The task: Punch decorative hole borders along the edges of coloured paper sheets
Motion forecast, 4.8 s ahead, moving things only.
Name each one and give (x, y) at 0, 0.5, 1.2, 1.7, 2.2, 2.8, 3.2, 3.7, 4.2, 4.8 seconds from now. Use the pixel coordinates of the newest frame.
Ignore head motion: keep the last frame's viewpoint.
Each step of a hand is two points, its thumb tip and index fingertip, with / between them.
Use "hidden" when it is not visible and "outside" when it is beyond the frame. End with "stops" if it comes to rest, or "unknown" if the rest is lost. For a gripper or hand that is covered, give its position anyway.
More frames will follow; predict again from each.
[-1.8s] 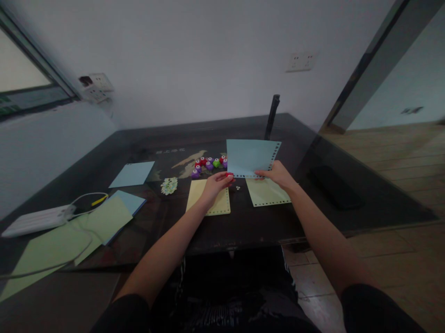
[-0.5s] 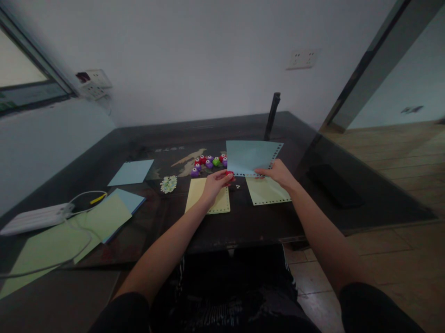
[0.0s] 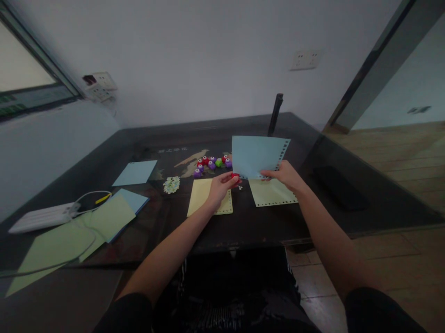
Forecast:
blue paper sheet with punched border: (257, 156) (267, 163) (266, 163) (266, 163) (266, 163) (272, 159) (280, 155) (294, 149) (290, 149) (285, 153)
red craft punch: (235, 178) (242, 182) (241, 183) (241, 183) (239, 182) (234, 177) (232, 176) (244, 166) (249, 161) (250, 161)
left hand: (240, 177)/(239, 174) (246, 184)/(246, 182) (245, 183)/(244, 181) (245, 183)/(244, 180) (242, 179)/(242, 177) (232, 173)/(235, 172) (230, 172)/(234, 171) (248, 168)/(246, 166) (253, 164)/(250, 162) (233, 182)/(234, 181)
right hand: (260, 174)/(262, 172) (268, 183)/(268, 179) (267, 182)/(268, 178) (267, 181)/(267, 177) (268, 181)/(268, 178) (272, 177)/(272, 172) (277, 173)/(278, 172) (291, 166)/(291, 166) (289, 167)/(288, 168) (285, 169)/(285, 169)

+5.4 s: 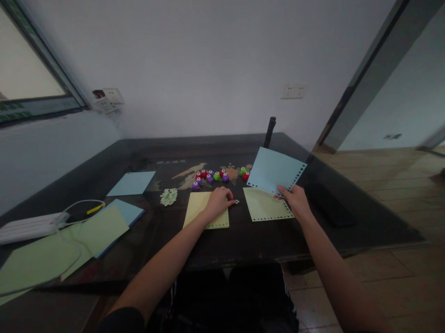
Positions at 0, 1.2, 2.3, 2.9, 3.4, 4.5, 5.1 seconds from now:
blue paper sheet with punched border: (275, 172) (263, 185) (266, 202) stops
left hand: (234, 202)/(232, 200) (244, 195)/(243, 195) (248, 210)/(250, 209) (249, 211)/(252, 208) (250, 211)/(252, 209) (198, 198)/(200, 194) (202, 202)/(201, 193)
right hand: (276, 187)/(277, 187) (278, 188)/(279, 185) (283, 201)/(282, 193) (283, 202)/(281, 195) (283, 202)/(281, 196) (222, 197)/(221, 190) (221, 200)/(220, 192)

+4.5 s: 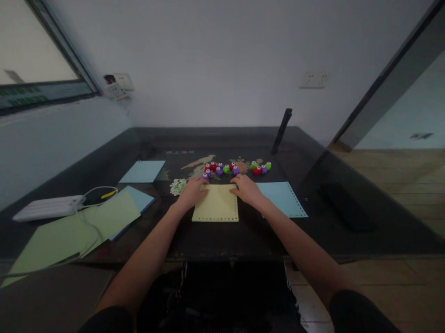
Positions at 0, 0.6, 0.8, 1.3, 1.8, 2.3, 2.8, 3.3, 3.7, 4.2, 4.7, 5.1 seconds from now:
yellow paper sheet with punched border: (216, 202) (217, 202) (218, 202) (218, 200) (226, 188) (232, 186) (214, 167) (198, 158) (203, 161) (218, 164) (232, 162) (234, 162)
purple craft punch: (235, 170) (235, 170) (235, 170) (235, 170) (235, 170) (235, 170) (235, 170) (235, 170) (236, 168) (244, 174) (252, 187) (251, 188)
left hand: (207, 189)/(209, 185) (211, 194)/(211, 184) (212, 194)/(210, 185) (212, 189)/(208, 177) (212, 183)/(212, 184) (219, 192)/(215, 198) (209, 180)/(207, 184) (202, 173)/(202, 176) (207, 178)/(206, 177) (219, 181)/(216, 182) (233, 181)/(231, 187) (233, 182)/(232, 188)
right hand: (232, 189)/(231, 182) (231, 192)/(229, 185) (231, 191)/(229, 185) (230, 187)/(234, 189) (239, 174)/(239, 175) (243, 169)/(244, 171) (247, 165)/(244, 172) (239, 174)/(240, 172) (232, 171)/(235, 163) (239, 176)/(239, 173) (255, 185)/(252, 182) (253, 188)/(249, 186)

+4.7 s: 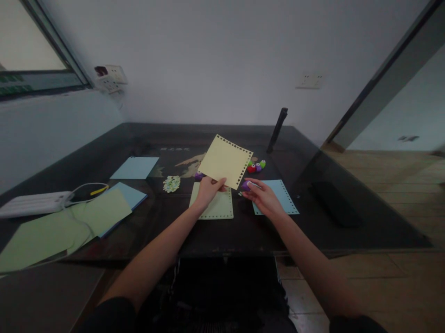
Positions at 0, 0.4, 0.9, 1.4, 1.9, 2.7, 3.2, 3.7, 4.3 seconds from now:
yellow paper sheet with punched border: (225, 161) (228, 161) (229, 160) (233, 162) stops
purple craft punch: (245, 186) (244, 187) (244, 188) (241, 190) stops
right hand: (248, 184)/(246, 180) (246, 187)/(243, 185) (245, 188)/(243, 185) (242, 192)/(242, 188) (240, 192)/(239, 190) stops

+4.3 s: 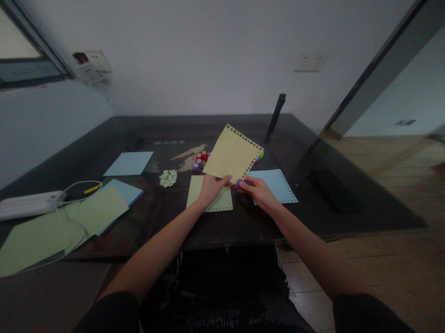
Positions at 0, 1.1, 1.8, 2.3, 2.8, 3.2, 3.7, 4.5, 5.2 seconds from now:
yellow paper sheet with punched border: (232, 154) (232, 156) (226, 152) (224, 149) (226, 151) (226, 151) (226, 150) (222, 148) (224, 151)
purple craft punch: (241, 184) (241, 183) (241, 182) (242, 179) (250, 177) (251, 176) (248, 175) (254, 170) (257, 162)
left hand: (231, 177)/(230, 175) (231, 177)/(230, 179) (226, 173)/(226, 176) (225, 171)/(224, 175) (225, 172)/(225, 175) (226, 173)/(225, 176) (225, 172)/(225, 178) (221, 168)/(221, 176) (222, 169)/(222, 177)
right hand: (239, 184)/(237, 183) (239, 183)/(237, 182) (240, 181)/(238, 180) (243, 179)/(242, 177) (253, 169)/(243, 177) (254, 168)/(244, 179) (244, 176)/(242, 177) (255, 168)/(252, 164) (255, 164)/(257, 164)

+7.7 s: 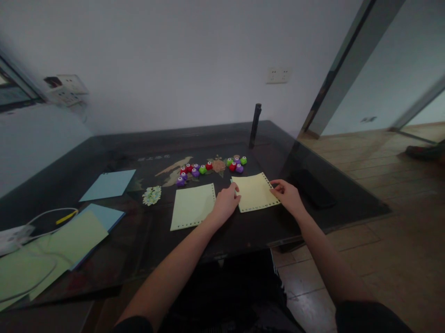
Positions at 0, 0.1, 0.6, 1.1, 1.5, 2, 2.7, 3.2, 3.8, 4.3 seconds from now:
pale green paper sheet with punched border: (194, 205) (194, 205) (194, 205) (194, 205) (194, 205) (194, 205) (194, 205) (194, 205) (190, 204) (200, 188)
left hand: (239, 197)/(239, 193) (239, 197)/(240, 193) (238, 197)/(239, 193) (239, 198)/(240, 195) (240, 197)/(242, 192) (185, 192)/(188, 187) (192, 200)/(190, 187) (191, 200)/(189, 188) (190, 196)/(188, 181) (191, 191)/(194, 193)
right hand: (272, 190)/(270, 185) (271, 190)/(270, 185) (271, 191)/(269, 187) (271, 190)/(268, 188) (272, 189)/(269, 188) (222, 192)/(218, 188) (211, 191)/(209, 186) (212, 188)/(209, 185) (210, 190)/(213, 191) (218, 176)/(218, 176)

